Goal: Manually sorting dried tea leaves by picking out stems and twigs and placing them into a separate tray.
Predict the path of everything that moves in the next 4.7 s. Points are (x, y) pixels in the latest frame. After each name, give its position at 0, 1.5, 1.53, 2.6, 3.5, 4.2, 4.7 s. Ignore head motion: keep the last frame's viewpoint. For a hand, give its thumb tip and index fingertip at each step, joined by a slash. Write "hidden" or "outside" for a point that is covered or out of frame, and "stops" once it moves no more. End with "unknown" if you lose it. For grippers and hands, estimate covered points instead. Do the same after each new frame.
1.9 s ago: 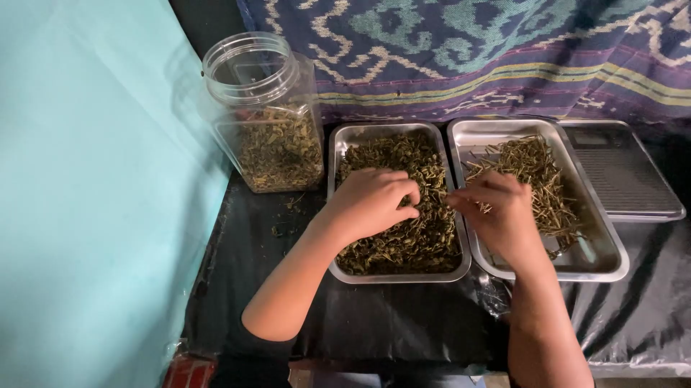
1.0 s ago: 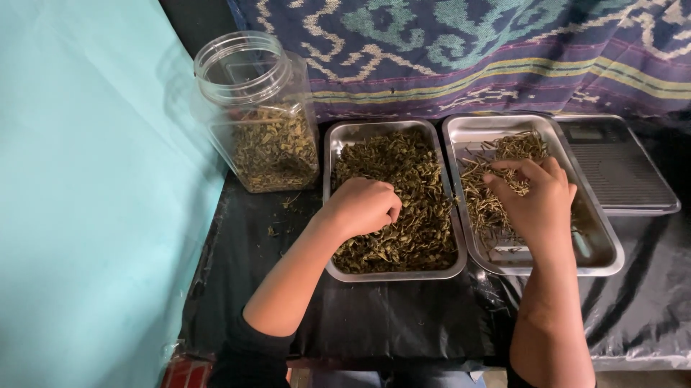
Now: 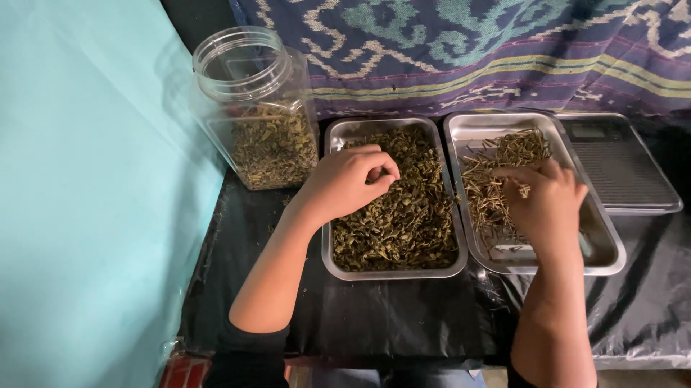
left hand: (388, 181)/(388, 181) (371, 209)/(361, 225) (371, 209)/(361, 225) (377, 214)/(361, 231) (372, 237)/(377, 244) (385, 190)/(393, 193) (380, 185)/(389, 177)
right hand: (508, 186)/(506, 178) (391, 232)/(397, 227) (393, 229)/(400, 224) (388, 244)/(398, 238) (469, 186)/(472, 176) (523, 176)/(524, 151) (523, 172)/(525, 152)

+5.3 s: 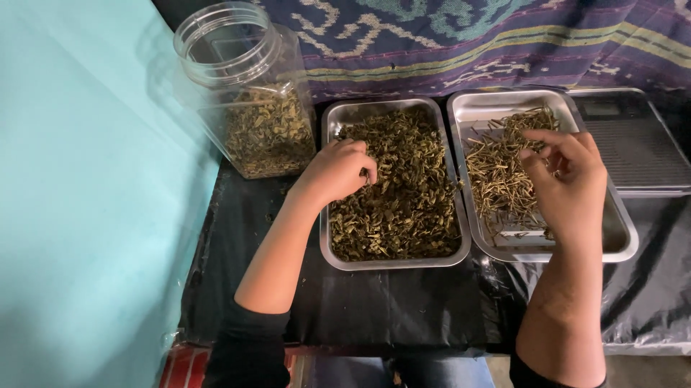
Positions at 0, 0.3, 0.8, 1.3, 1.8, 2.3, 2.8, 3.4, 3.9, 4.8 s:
thin dried tea stem: hidden hidden hidden hidden hidden hidden hidden (396, 198) (453, 174) hidden
left hand: (362, 178)/(373, 184) (361, 170)/(377, 177) (365, 183)/(372, 175) (366, 188)/(366, 190) (371, 189)/(368, 188) (361, 198)/(366, 189) (369, 189)/(375, 187) (399, 206)/(388, 198) (400, 183)/(399, 185) (378, 177)/(382, 174)
right hand: (525, 153)/(527, 134) (516, 159)/(515, 140) (515, 160)/(513, 140) (513, 160)/(512, 141) (510, 162)/(509, 142) (502, 163)/(501, 145) (500, 165)/(498, 145) (427, 194)/(427, 179) (454, 172)/(457, 163) (504, 171)/(519, 144)

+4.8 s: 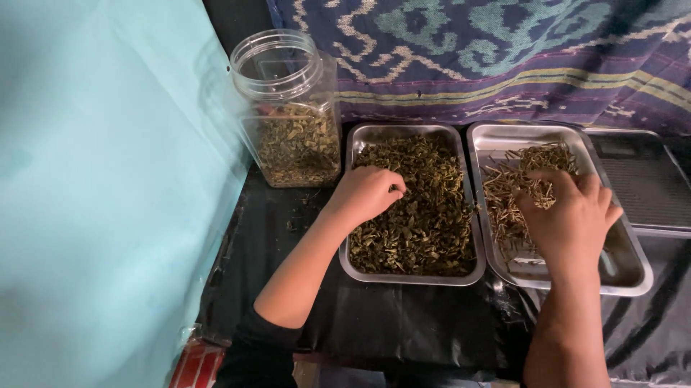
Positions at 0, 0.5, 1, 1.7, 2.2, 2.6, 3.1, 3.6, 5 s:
thin dried tea stem: hidden hidden hidden hidden hidden hidden hidden (406, 213) (428, 223)
left hand: (399, 194)/(403, 192) (403, 193)/(405, 195) (417, 214)/(414, 214) (376, 172)/(379, 156) (376, 197)/(377, 199) (376, 209)/(376, 210) (371, 198)/(378, 206) (404, 211)/(404, 216) (425, 223)/(420, 221)
right hand: (521, 198)/(536, 174) (500, 199)/(523, 163) (456, 211)/(456, 194) (562, 197)/(576, 161) (526, 196)/(534, 160) (521, 197)/(533, 165) (514, 198)/(524, 166) (494, 202)/(496, 174) (445, 230)/(444, 211)

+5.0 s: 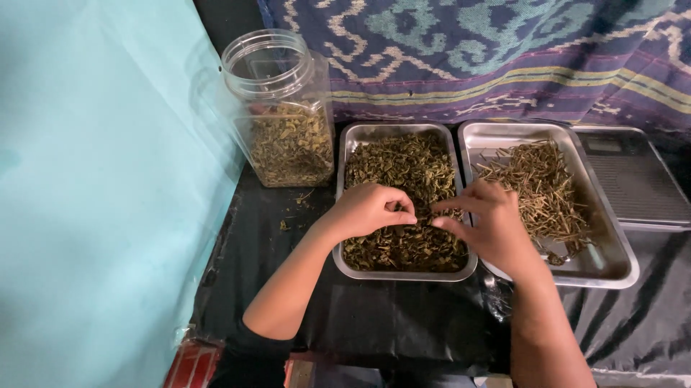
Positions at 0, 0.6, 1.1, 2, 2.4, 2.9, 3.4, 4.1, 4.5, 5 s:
left hand: (415, 220)/(411, 219) (376, 235)/(386, 229) (383, 190)/(384, 191) (379, 210)/(384, 208) (346, 177)/(349, 169) (367, 189)/(370, 192) (381, 183)/(386, 185) (388, 191)/(393, 189) (377, 190)/(384, 177) (388, 183)/(392, 181)
right hand: (436, 227)/(435, 208) (511, 195)/(521, 189) (504, 196)/(510, 183) (501, 198)/(498, 189) (498, 197)/(499, 186) (497, 198)/(497, 186) (493, 198)/(495, 187) (483, 200)/(482, 192) (483, 202)/(480, 190) (479, 204)/(475, 191)

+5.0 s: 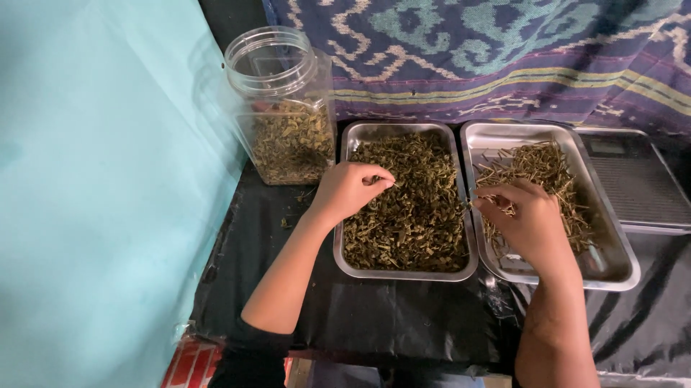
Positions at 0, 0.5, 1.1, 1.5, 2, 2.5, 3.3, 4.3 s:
thin dried tea stem: (396, 184) (443, 199) hidden hidden hidden hidden hidden hidden
left hand: (390, 182)/(394, 180) (421, 194)/(427, 174) (407, 191)/(406, 179) (399, 176)/(398, 174) (397, 210)/(405, 194) (407, 191)/(417, 177) (413, 210)/(418, 204) (420, 212)/(418, 207)
right hand: (481, 204)/(477, 191) (449, 203)/(447, 199) (507, 190)/(510, 183) (505, 189)/(506, 183) (476, 200)/(471, 187) (490, 194)/(487, 183) stops

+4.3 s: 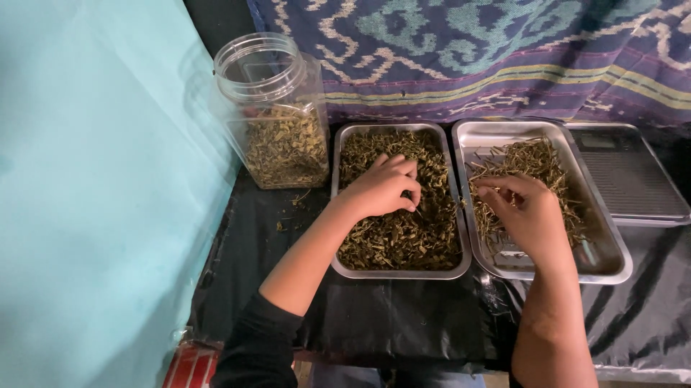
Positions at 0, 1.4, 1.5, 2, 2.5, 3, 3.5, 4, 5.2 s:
thin dried tea stem: hidden hidden (422, 225) (428, 211) hidden hidden hidden hidden hidden
left hand: (413, 212)/(411, 207) (419, 234)/(418, 232) (418, 229)/(416, 225) (422, 208)/(416, 209) (396, 200)/(395, 196) (409, 220)/(414, 209) (389, 184)/(400, 178) (397, 219)/(397, 222) (391, 205)/(405, 208)
right hand: (482, 194)/(477, 182) (497, 193)/(502, 170) (495, 193)/(500, 172) (437, 214)/(436, 209) (493, 191)/(495, 187) (488, 191)/(490, 177) (490, 192)/(490, 178) (487, 192)/(487, 180) (484, 194)/(485, 180)

